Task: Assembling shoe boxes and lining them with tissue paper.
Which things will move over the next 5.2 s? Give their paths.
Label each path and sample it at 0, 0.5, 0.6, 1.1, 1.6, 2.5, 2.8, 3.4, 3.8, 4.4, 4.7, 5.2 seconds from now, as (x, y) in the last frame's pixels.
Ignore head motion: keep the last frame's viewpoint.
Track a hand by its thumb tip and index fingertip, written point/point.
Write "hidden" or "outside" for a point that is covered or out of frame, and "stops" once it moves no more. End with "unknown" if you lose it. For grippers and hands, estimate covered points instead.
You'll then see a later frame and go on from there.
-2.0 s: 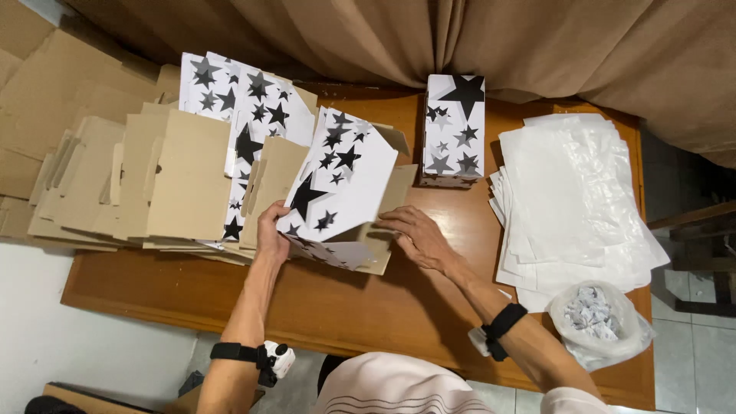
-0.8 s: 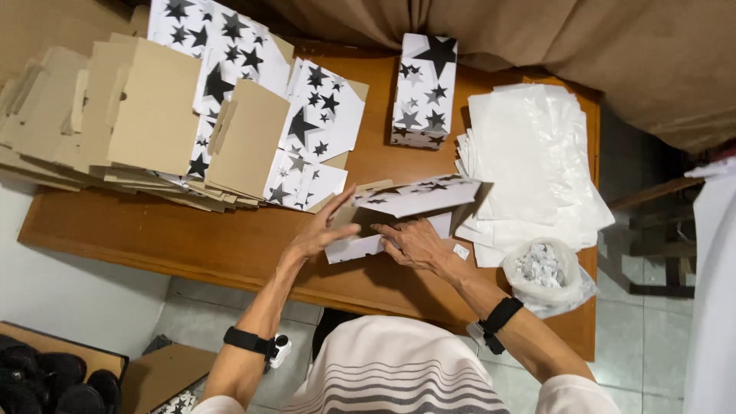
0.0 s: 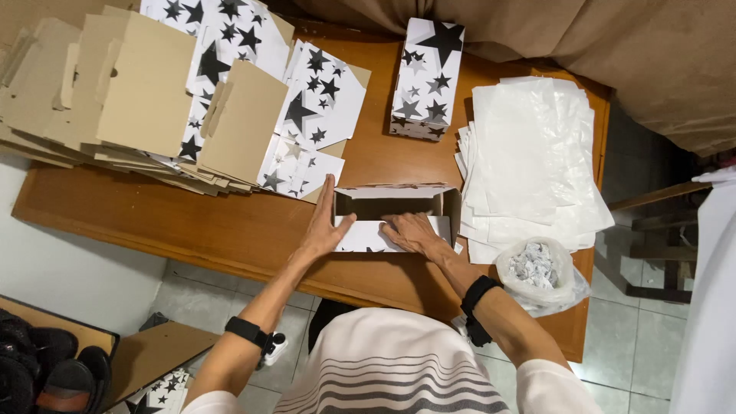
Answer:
star-patterned shoe box: (394, 219) (400, 215) (402, 214) (400, 204) (391, 211) (391, 218) (392, 218) (389, 219) (387, 219) (390, 211) (394, 226) (396, 196)
left hand: (355, 215)/(330, 177) (366, 223)/(346, 181) (367, 223)/(350, 181) (360, 211)/(359, 174) (357, 208)/(351, 183) (355, 213)/(331, 181) (350, 210)/(351, 193) (361, 213)/(343, 182) (352, 202)/(329, 175) (309, 186)/(317, 190) (331, 211)/(327, 201) (351, 194)/(342, 173)
right hand: (384, 225)/(387, 219) (388, 229)/(385, 194) (389, 227)/(390, 185) (458, 203)/(464, 185) (434, 210)/(451, 190) (426, 217)/(454, 190) (431, 214)/(437, 191) (416, 209)/(437, 189) (416, 206)/(439, 185) (482, 177)/(458, 188) (465, 199)/(464, 202) (451, 188)/(458, 184)

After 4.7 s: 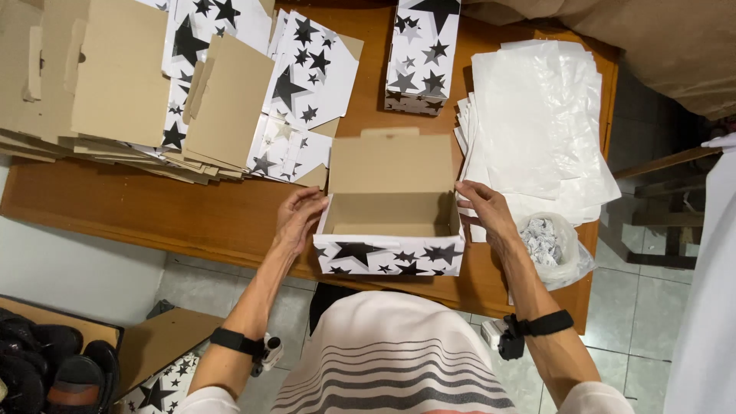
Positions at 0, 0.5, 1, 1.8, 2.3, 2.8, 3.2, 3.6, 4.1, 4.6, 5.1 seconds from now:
star-patterned shoe box: (390, 215) (390, 184) (388, 179) (383, 180) (371, 176) (387, 171) (388, 175) stops
white tissue paper sheet: (516, 124) (516, 124) (516, 124) (529, 126) (461, 130) (388, 191) (377, 194) (385, 201) stops
left hand: (323, 202)/(319, 191) (343, 184)/(333, 161) (329, 186)/(323, 175) (330, 188)/(318, 174) (338, 167)/(319, 143) (357, 181)/(356, 166) (332, 187)/(326, 170) (346, 235)/(339, 221) (337, 238)/(337, 227) (333, 228)/(331, 219) (335, 228)/(333, 209)
right hand: (463, 184)/(462, 186) (448, 172)/(456, 168) (450, 186)/(454, 181) (496, 189)/(499, 176) (425, 195)/(429, 185) (362, 201)/(368, 199) (401, 194)/(407, 189) (435, 252)/(441, 233) (437, 247)/(439, 235) (456, 234)/(461, 224) (463, 208)/(463, 207)

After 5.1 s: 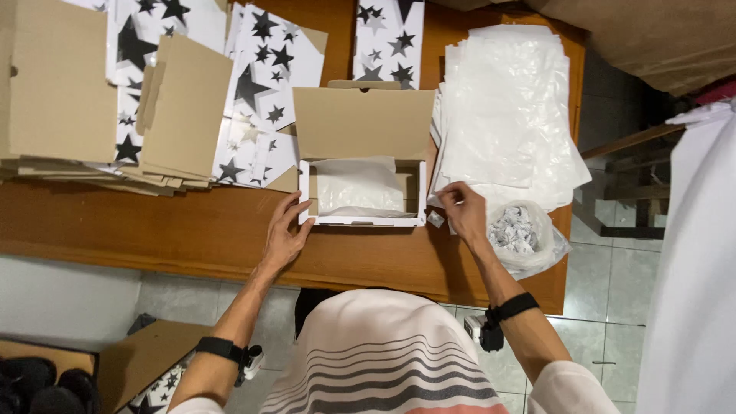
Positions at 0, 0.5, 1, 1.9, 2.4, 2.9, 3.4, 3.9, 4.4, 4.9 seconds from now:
star-patterned shoe box: (363, 169) (365, 166) (366, 168) (369, 173) (368, 173) (371, 183) (368, 195) stops
small white silica gel packet: (436, 219) (438, 222) (426, 174) (351, 190) (351, 190) (351, 190) hidden hidden hidden hidden
left hand: (314, 222)/(311, 203) (313, 227)/(337, 208) (315, 226)/(327, 219) (320, 225)/(333, 205) (321, 224)/(304, 195) (324, 223)/(307, 191) (323, 226)/(330, 202) (342, 229)/(343, 206) (344, 230)/(349, 211) (346, 228)/(350, 209)
right hand: (443, 193)/(443, 191) (438, 229)/(442, 218) (411, 182)/(413, 167) (415, 216)/(413, 200) (419, 211)/(426, 182) (434, 179)/(431, 154) (391, 238)/(393, 213) (391, 232)/(390, 210) (392, 229)/(390, 208) (386, 237)/(376, 224)

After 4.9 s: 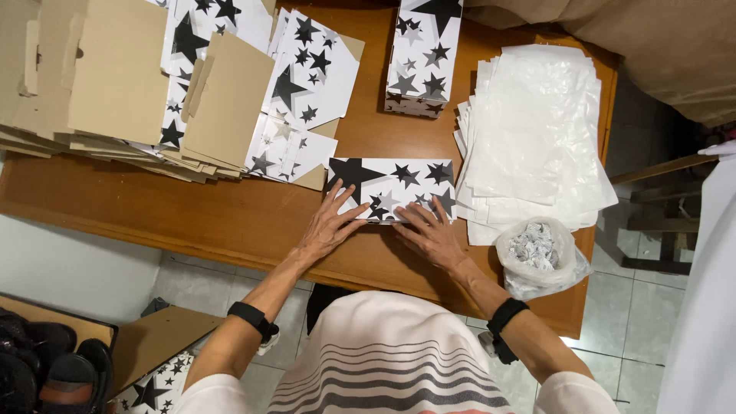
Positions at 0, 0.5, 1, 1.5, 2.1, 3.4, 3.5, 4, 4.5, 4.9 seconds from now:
star-patterned shoe box: (390, 192) (390, 191) (389, 193) (389, 193) (391, 194) (391, 203) (390, 205) (440, 64) (448, 7) outside
left hand: (363, 226)/(369, 208) (364, 227)/(369, 210) (361, 230)/(372, 214) (370, 234)/(376, 214) (380, 234)/(383, 219) (369, 231)/(368, 205) (367, 232)/(344, 194) (353, 175)/(337, 152) (342, 183)/(315, 153) (329, 172)/(316, 152)
right hand: (402, 239)/(394, 225) (400, 242)/(397, 232) (403, 237)/(395, 228) (404, 237)/(392, 226) (409, 237)/(393, 228) (429, 207)/(444, 186) (429, 212)/(437, 194) (466, 118)/(463, 115) (461, 50)/(472, 62) (481, 55)/(491, 56)

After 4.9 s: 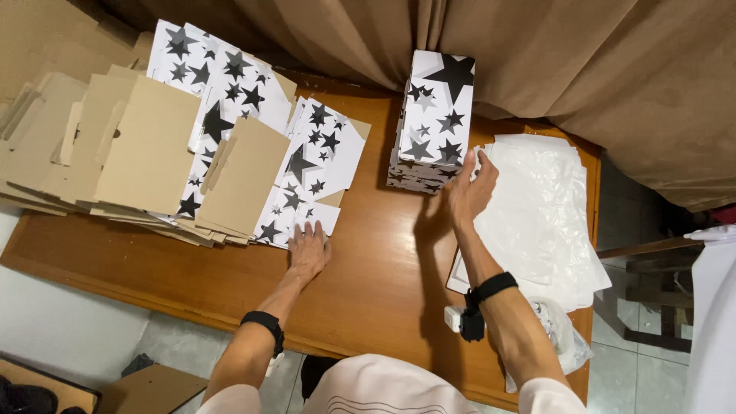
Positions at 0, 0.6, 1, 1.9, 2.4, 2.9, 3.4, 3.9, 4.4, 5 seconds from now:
star-patterned shoe box: (313, 175) (320, 208) (326, 222) (348, 233) (367, 286) (365, 284) (367, 278) (357, 264) (364, 265) (373, 271)
left hand: (328, 244)/(317, 223) (326, 257)/(328, 257) (330, 258)/(332, 242) (294, 213)/(301, 205) (352, 249)/(361, 237) (357, 253)/(370, 240) (321, 257)/(311, 223) (300, 256)/(292, 239) (322, 271)/(311, 241) (342, 267)/(342, 250)
right hand: (471, 156)/(480, 153) (344, 215)/(364, 199) (359, 223)/(365, 194) (393, 249)/(410, 216) (384, 314)/(391, 311) (383, 303)/(395, 283) (388, 283)/(406, 256) (382, 278)/(377, 230) (384, 283)/(379, 236) (433, 271)/(431, 256)

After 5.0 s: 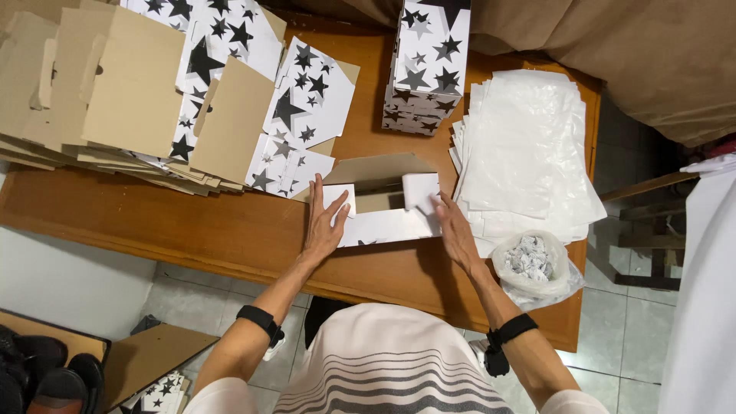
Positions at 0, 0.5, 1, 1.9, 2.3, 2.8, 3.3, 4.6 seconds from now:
star-patterned shoe box: (383, 205) (382, 209) (380, 213) (379, 218) (377, 215) (378, 213) (392, 225) (377, 188)
left hand: (349, 210)/(348, 194) (351, 214)/(334, 179) (351, 216)/(321, 176) (349, 217)/(327, 184) (327, 201)/(311, 182) (298, 188)/(308, 199) (321, 210)/(324, 202) (327, 200)/(314, 176)
right hand: (440, 207)/(438, 195) (408, 210)/(439, 192) (407, 213)/(439, 177) (403, 208)/(431, 181) (423, 197)/(441, 179) (464, 180)/(444, 192) (454, 196)/(449, 207) (441, 198)/(444, 181)

